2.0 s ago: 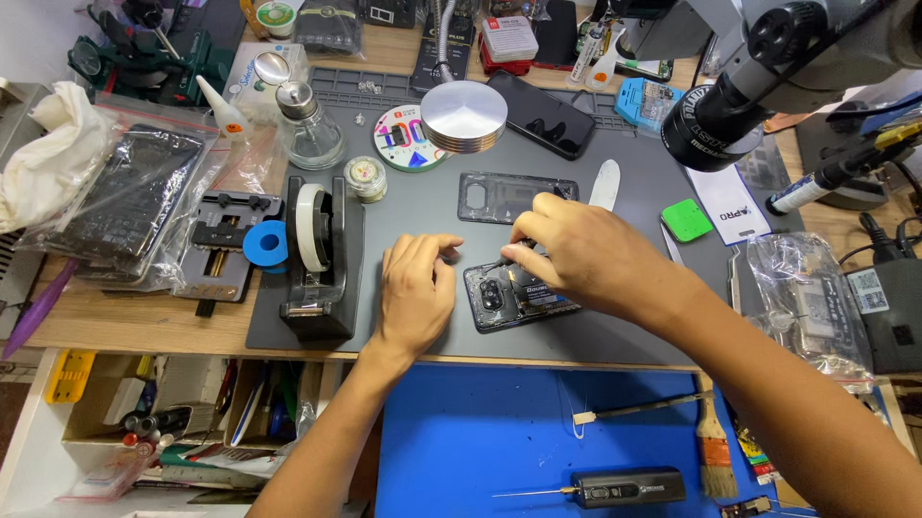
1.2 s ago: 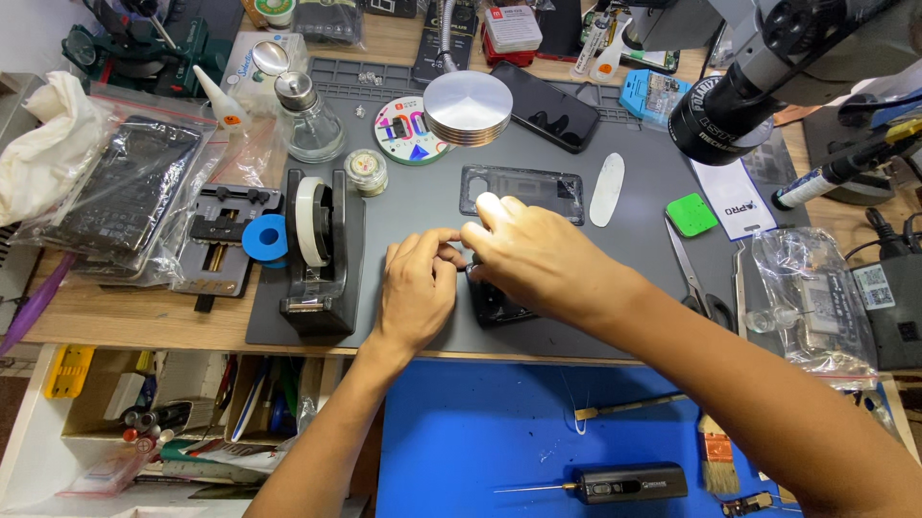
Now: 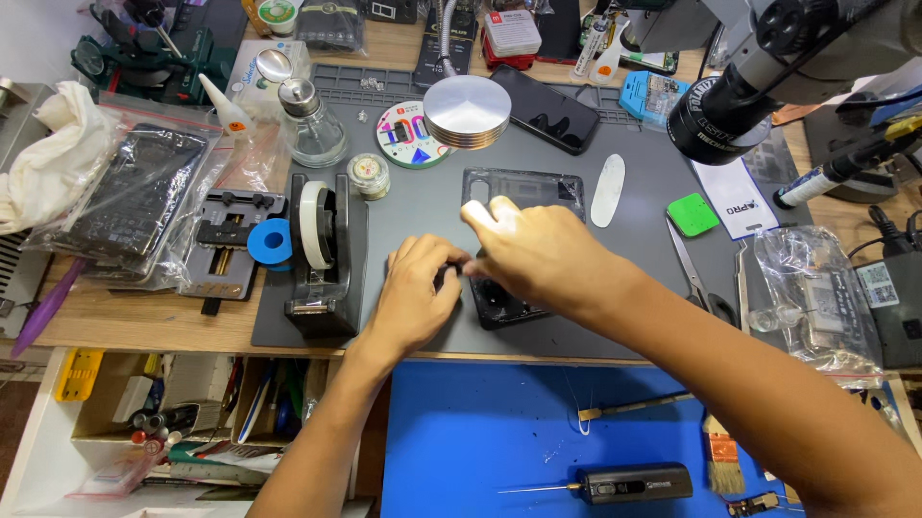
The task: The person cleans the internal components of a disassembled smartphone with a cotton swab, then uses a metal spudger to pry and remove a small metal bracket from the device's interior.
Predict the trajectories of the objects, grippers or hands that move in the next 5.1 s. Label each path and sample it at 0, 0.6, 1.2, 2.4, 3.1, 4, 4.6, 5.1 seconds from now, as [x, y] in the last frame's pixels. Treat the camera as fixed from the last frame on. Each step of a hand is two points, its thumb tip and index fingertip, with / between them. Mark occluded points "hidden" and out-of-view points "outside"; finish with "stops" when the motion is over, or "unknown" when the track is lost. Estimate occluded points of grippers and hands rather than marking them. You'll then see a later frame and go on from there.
right hand: [478, 271]/[480, 238] [502, 233]/[518, 233] [493, 254]/[513, 253] [500, 269]/[481, 263] [486, 257]/[501, 249] [496, 295]/[511, 299] [498, 299]/[500, 294] [489, 318]/[483, 303]

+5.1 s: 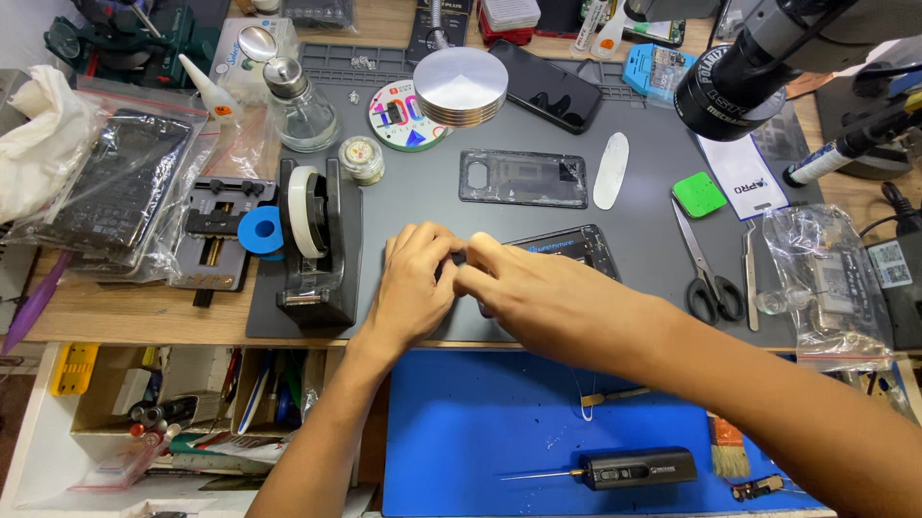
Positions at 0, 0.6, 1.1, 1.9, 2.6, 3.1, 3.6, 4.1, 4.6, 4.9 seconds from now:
left hand: [448, 263]/[469, 256] [449, 262]/[470, 255] [450, 262]/[469, 254] [441, 236]/[460, 216] [460, 243]/[476, 232] stops
right hand: [489, 305]/[483, 289] [503, 289]/[506, 272] [506, 287]/[525, 282] [506, 288]/[520, 286] [509, 291]/[514, 291] [494, 296]/[491, 289] [502, 295]/[504, 293] [504, 301]/[509, 285] [516, 287]/[505, 279] [534, 315]/[499, 283]

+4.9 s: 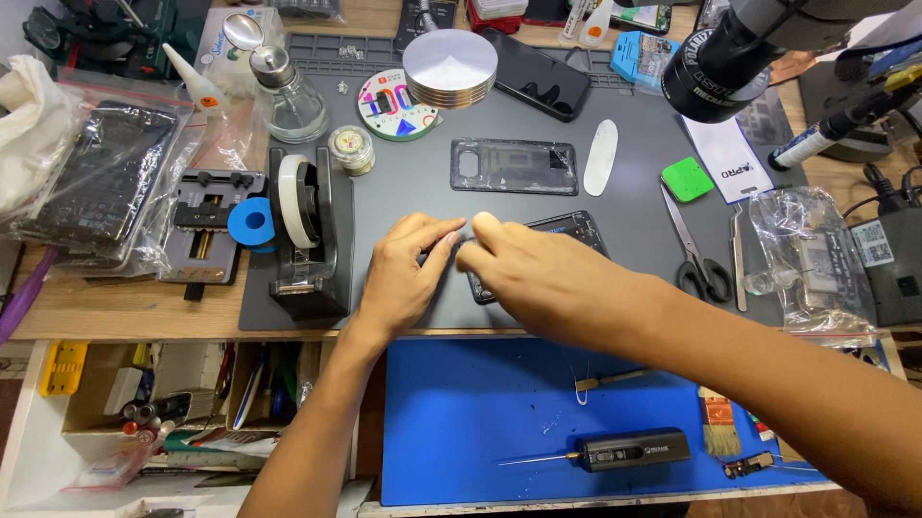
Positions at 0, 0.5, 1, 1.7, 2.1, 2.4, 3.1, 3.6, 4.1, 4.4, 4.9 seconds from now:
small dark precision screwdriver: hidden hidden hidden [527, 228] [522, 230] [510, 234] hidden hidden hidden hidden [500, 206]
right hand: [528, 301]/[493, 270] [508, 296]/[489, 274] [485, 296]/[504, 268] [529, 221]/[531, 222] [520, 224]/[527, 223] [506, 226]/[514, 225] [482, 248]/[492, 231] [493, 238]/[491, 231] [490, 242]/[494, 229] [484, 249]/[500, 214] [499, 214]/[511, 197]

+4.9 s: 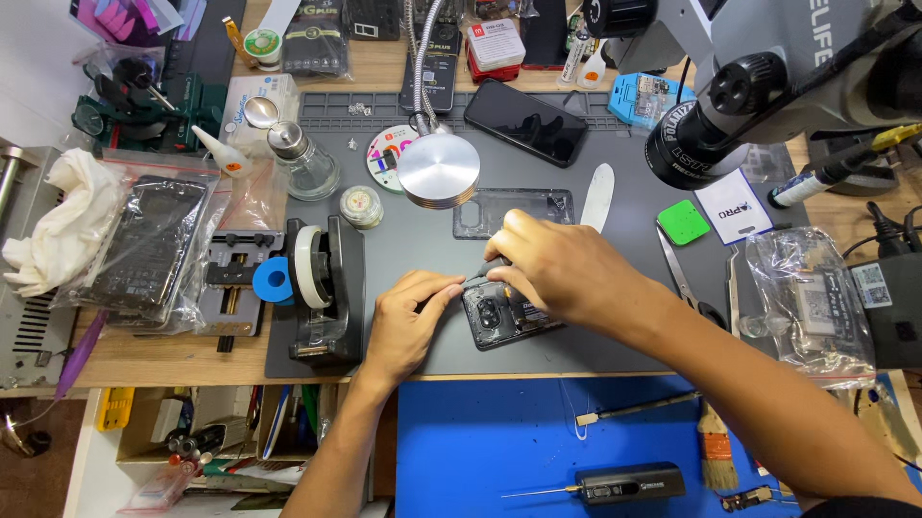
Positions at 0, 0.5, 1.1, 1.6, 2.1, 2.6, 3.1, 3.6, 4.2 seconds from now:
small dark precision screwdriver: [494, 266] [515, 279] hidden hidden [531, 262] [623, 284] [646, 290] [635, 290] [638, 296]
left hand: [456, 286]/[468, 279] [456, 286]/[468, 279] [456, 286]/[468, 279] [457, 286]/[470, 281] [462, 291]/[471, 283] [504, 231]/[498, 231] [496, 248]/[496, 239] [481, 295]/[480, 287] [463, 292]/[458, 293]
right hand: [493, 274]/[504, 257] [506, 286]/[512, 272] [494, 290]/[494, 276] [491, 290]/[486, 264] [526, 261]/[524, 254] [630, 278]/[626, 276] [638, 280]/[631, 280] [634, 282]/[626, 284] [632, 287]/[626, 286]

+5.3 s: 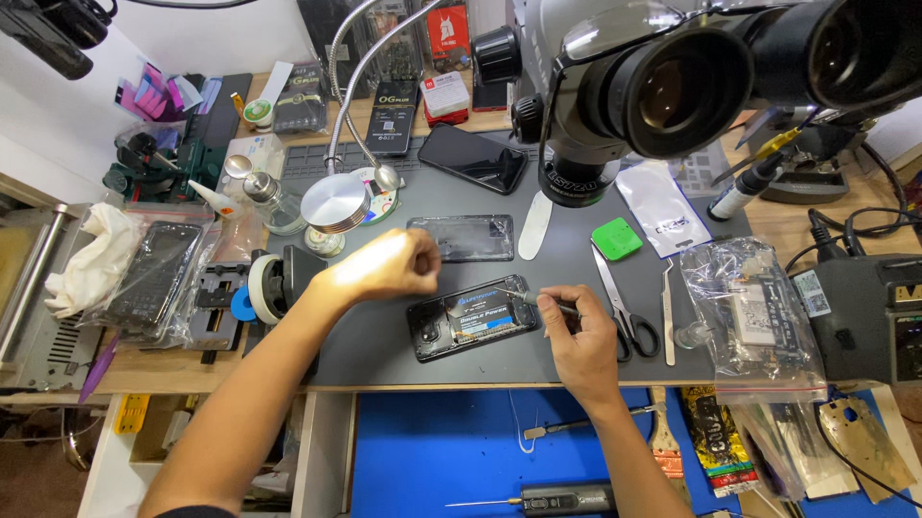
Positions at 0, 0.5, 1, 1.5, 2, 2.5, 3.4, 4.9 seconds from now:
small dark precision screwdriver: [553, 304] [553, 304] [493, 306] [437, 305] [437, 304] [437, 304] [439, 302] [447, 322]
left hand: [440, 286]/[430, 279] [446, 244]/[440, 238] [378, 311]/[396, 297] [385, 320]/[398, 312] [389, 321]/[398, 311] [390, 322]/[397, 313] [389, 324]/[398, 313] [394, 322]/[392, 323]
right hand: [544, 296]/[544, 296] [544, 296]/[543, 296] [475, 304]/[481, 300] [423, 305]/[431, 302] [424, 304]/[432, 304] [425, 305]/[433, 303] [428, 302]/[434, 300] [437, 326]/[444, 325]

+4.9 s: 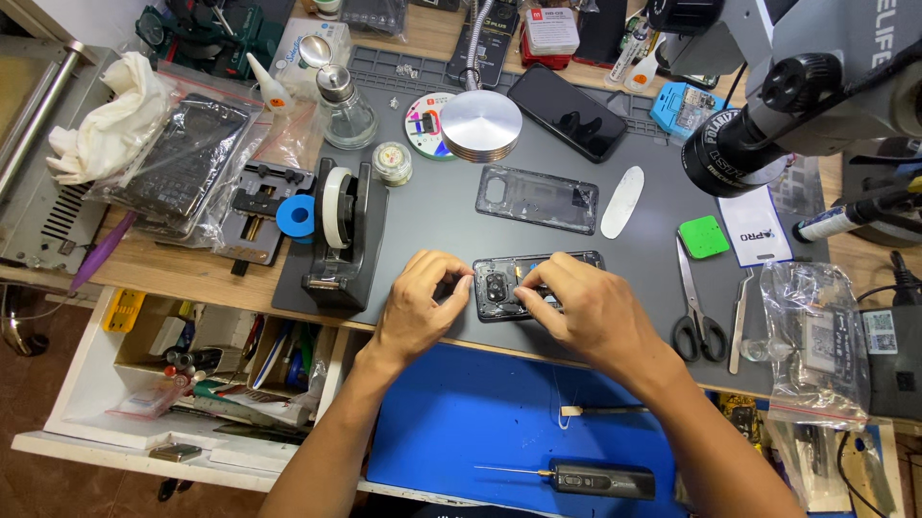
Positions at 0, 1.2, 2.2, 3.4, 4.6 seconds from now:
small dark precision screwdriver: [536, 289] hidden [534, 270] hidden hidden
right hand: [524, 292]/[530, 291] [509, 311]/[500, 291] [532, 275]/[532, 266] [509, 282]/[528, 277] [519, 282]/[528, 271]

